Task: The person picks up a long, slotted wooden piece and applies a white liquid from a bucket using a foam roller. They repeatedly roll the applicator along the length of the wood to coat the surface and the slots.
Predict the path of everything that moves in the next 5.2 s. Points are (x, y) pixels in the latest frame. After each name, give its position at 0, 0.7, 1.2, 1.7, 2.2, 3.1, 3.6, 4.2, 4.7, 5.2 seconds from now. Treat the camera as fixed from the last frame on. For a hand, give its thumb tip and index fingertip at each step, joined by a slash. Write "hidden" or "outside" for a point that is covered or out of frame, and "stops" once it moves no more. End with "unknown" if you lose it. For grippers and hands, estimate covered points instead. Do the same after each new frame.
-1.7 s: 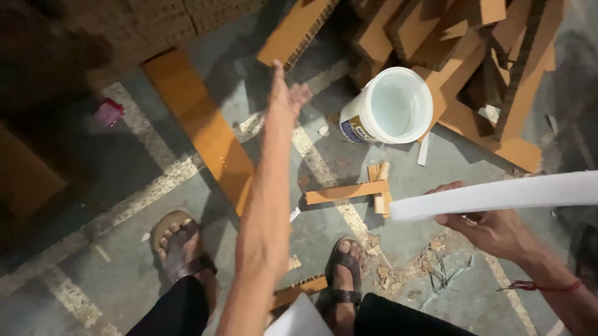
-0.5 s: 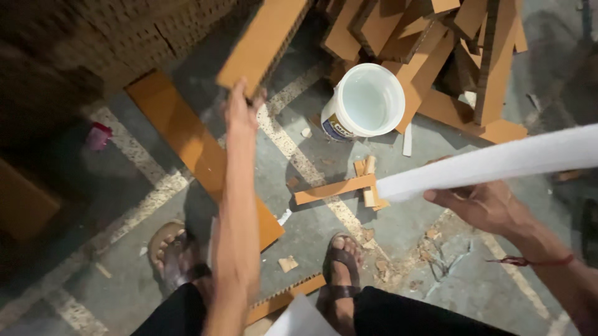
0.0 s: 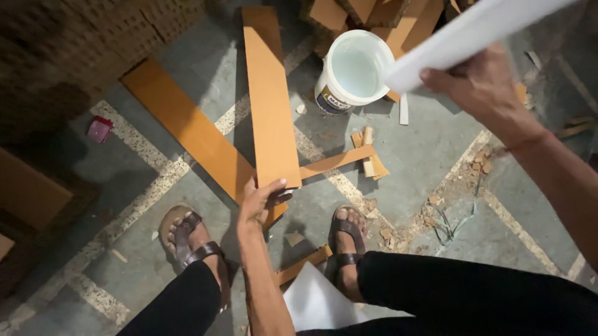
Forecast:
long orange honeycomb board: (268, 91) (281, 74) (290, 84) (289, 84) (304, 81) (263, 105) (271, 120) (258, 134) stops
white foam strip: (477, 33) (404, 34) (427, 36) (422, 49) outside (345, 85) (432, 38) (396, 34) (441, 37) (412, 61)
left hand: (281, 180)/(276, 169) (254, 134)/(300, 131) (277, 139)/(304, 135) (274, 141)/(296, 135) (280, 148)/(300, 145) (211, 139)/(250, 91) (196, 102)/(220, 85) (106, 131)/(162, 68) (132, 130)/(170, 74) (156, 120)/(184, 77)
right hand: (426, 79)/(431, 59) (379, 60)/(383, 53) (412, 47)/(407, 54) (413, 60)/(409, 68) (331, 15)/(334, 14) (289, 93)/(295, 73) (367, 54)/(376, 44) (380, 61)/(385, 49) (427, 44)/(425, 48) (410, 66)/(400, 69)

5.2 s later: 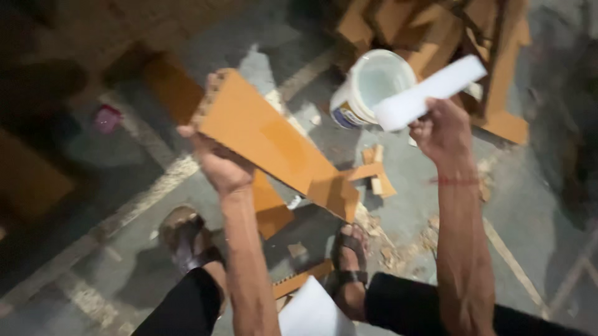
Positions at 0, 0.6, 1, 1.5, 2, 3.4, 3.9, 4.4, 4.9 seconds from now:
long orange honeycomb board: (280, 149) (298, 159) (297, 164) (296, 159) (297, 152) (288, 157) stops
white foam strip: (431, 92) (399, 138) (385, 144) (403, 140) (382, 192) (370, 145) (390, 200) (364, 90) (399, 165)
left hand: (180, 131)/(211, 91) (218, 142)/(247, 113) (224, 148)/(254, 119) (229, 146)/(264, 116) (232, 143)/(260, 116) (211, 142)/(245, 112) (210, 139)/(243, 111) (208, 146)/(238, 114) (206, 145)/(238, 115)
right hand: (429, 97)/(418, 99) (324, 134)/(340, 115) (314, 152)/(314, 133) (346, 140)/(357, 111) (336, 203)/(327, 170) (366, 174)/(338, 152) (344, 203)/(322, 182) (331, 125)/(310, 83) (360, 173)/(341, 165)

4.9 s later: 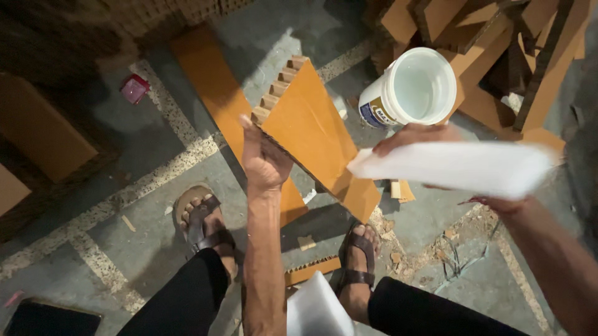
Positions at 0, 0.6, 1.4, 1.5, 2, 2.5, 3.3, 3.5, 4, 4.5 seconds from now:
long orange honeycomb board: (320, 142) (316, 147) (311, 125) (307, 127) (328, 149) (329, 163) (324, 166) (321, 162) (318, 162) (323, 163)
white foam strip: (444, 166) (463, 139) (412, 173) (399, 168) (393, 115) (387, 75) (355, 109) (362, 158) (341, 54) (364, 143)
left hand: (240, 120)/(275, 93) (234, 127)/(269, 102) (260, 121)/(293, 105) (282, 141)/(309, 124) (294, 130)/(332, 131) (295, 143)/(327, 151) (300, 148)/(319, 146) (297, 148)/(319, 148) (295, 147)/(314, 147) (298, 151)/(319, 148)
right hand: (399, 169)/(379, 158) (393, 142)/(381, 121) (374, 177)/(363, 158) (372, 170)/(360, 154) (360, 144)/(355, 126) (351, 101)/(350, 89) (337, 147)/(332, 139) (341, 193)/(329, 178) (321, 82)/(323, 73) (341, 174)/(335, 164)

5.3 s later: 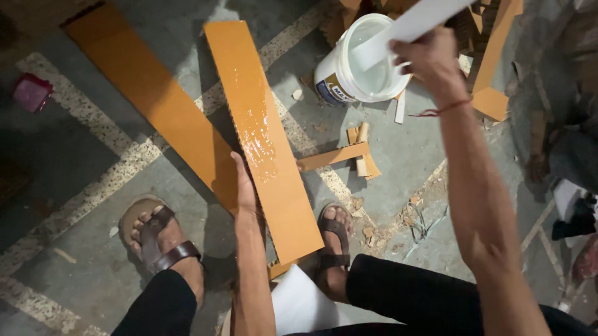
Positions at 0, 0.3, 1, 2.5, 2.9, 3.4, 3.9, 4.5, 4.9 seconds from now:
long orange honeycomb board: (263, 140) (272, 138) (270, 131) (264, 131) (262, 135) (257, 130) (259, 137) (265, 134) (269, 129)
white foam strip: (416, 23) (426, 29) (305, 104) (330, 64) (277, 42) (339, 200) (303, 82) (345, 133) (321, 114)
left hand: (232, 153)/(276, 146) (241, 150)/(283, 145) (236, 148)/(268, 142) (236, 155)/(267, 147) (231, 150)/(266, 143) (230, 144)/(269, 142) (230, 144)/(264, 142) (233, 147)/(275, 147) (239, 152)/(278, 146)
right hand: (394, 42)/(397, 36) (416, 44)/(408, 48) (283, 109)/(279, 101) (290, 99)/(288, 92) (261, 70)/(263, 63) (307, 223)/(293, 214) (270, 124)/(266, 117) (301, 171)/(285, 159) (293, 149)/(283, 142)

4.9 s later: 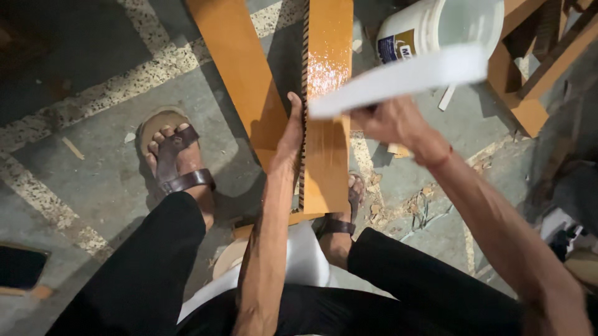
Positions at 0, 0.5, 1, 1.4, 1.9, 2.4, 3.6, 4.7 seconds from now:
long orange honeycomb board: (328, 81) (321, 74) (315, 73) (319, 70) (319, 67) (317, 64) stops
white foam strip: (397, 80) (450, 44) outside (407, 102) (421, 59) (416, 177) (429, 61) (407, 161)
left hand: (291, 96)/(326, 103) (284, 90)/(320, 100) (281, 86)/(317, 92) (282, 86)/(320, 95) (278, 86)/(321, 87) (283, 82)/(321, 90) (281, 84)/(322, 88) (275, 77)/(320, 74)
right hand: (353, 109)/(344, 98) (381, 71)/(376, 61) outside (367, 136)/(358, 128) (363, 85)/(363, 71) (365, 187)/(349, 176) (370, 77)/(362, 68) (340, 157)/(328, 143)

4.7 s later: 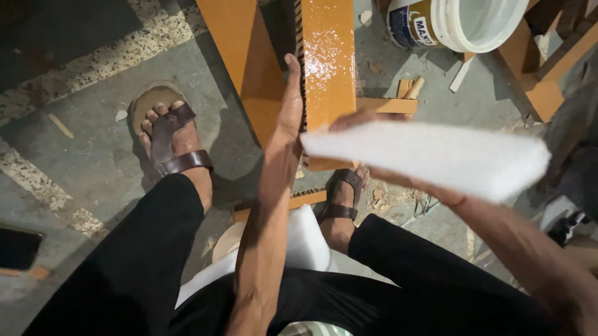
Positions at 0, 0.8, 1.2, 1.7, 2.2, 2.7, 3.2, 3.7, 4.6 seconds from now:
long orange honeycomb board: (328, 45) (328, 42) (325, 42) (326, 41) (328, 46) (328, 52) (334, 47) (332, 51) (320, 16)
white foam strip: (425, 154) (430, 21) (474, 112) (450, 34) (474, 160) (416, 244) (466, 187) (444, 214) outside
right hand: (354, 146)/(341, 132) (371, 65)/(367, 56) (394, 151)/(373, 135) (387, 75)/(381, 75) (397, 168)/(379, 155) (379, 210)/(368, 182) (400, 187)/(377, 161) (392, 194)/(373, 168) outside

